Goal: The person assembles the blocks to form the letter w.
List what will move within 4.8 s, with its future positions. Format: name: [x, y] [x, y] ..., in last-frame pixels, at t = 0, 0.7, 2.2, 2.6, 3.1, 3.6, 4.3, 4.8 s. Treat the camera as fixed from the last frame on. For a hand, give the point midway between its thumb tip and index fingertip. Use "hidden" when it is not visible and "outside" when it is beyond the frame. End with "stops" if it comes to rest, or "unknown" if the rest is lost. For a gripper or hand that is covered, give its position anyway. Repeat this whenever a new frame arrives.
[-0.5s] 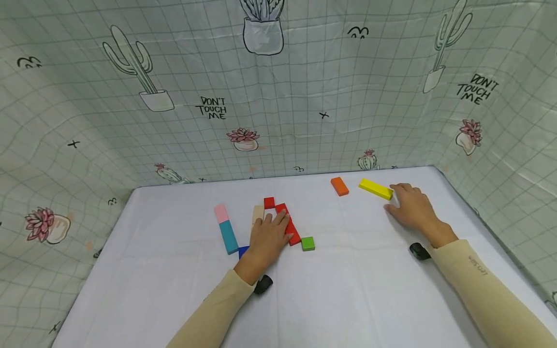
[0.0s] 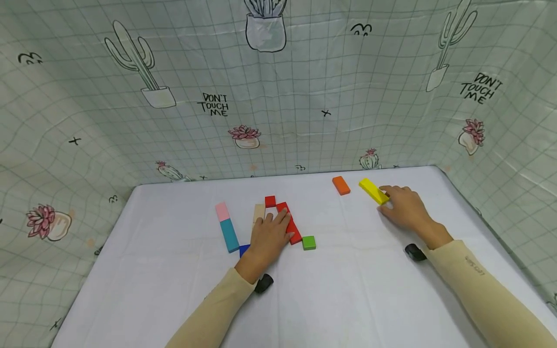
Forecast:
long yellow block: [373, 191] [370, 194] [346, 211] [337, 218] [327, 221] [323, 222] stops
right hand: [380, 197] [370, 192] [345, 214] [336, 219] [326, 222] [323, 222] [322, 224] [328, 212]

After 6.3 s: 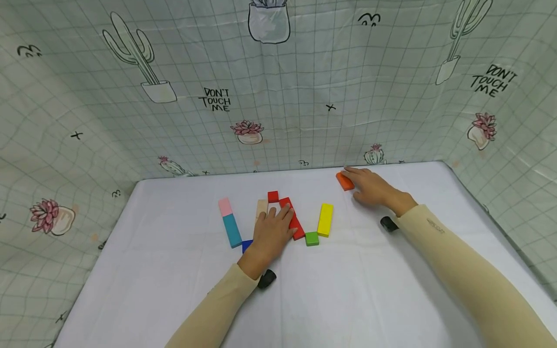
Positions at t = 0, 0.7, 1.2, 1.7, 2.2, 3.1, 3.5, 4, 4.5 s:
short orange block: [345, 181] [345, 186] [342, 190] [337, 193] [334, 194] stops
right hand: [349, 182] [344, 186] [341, 190] [337, 192] [333, 193] stops

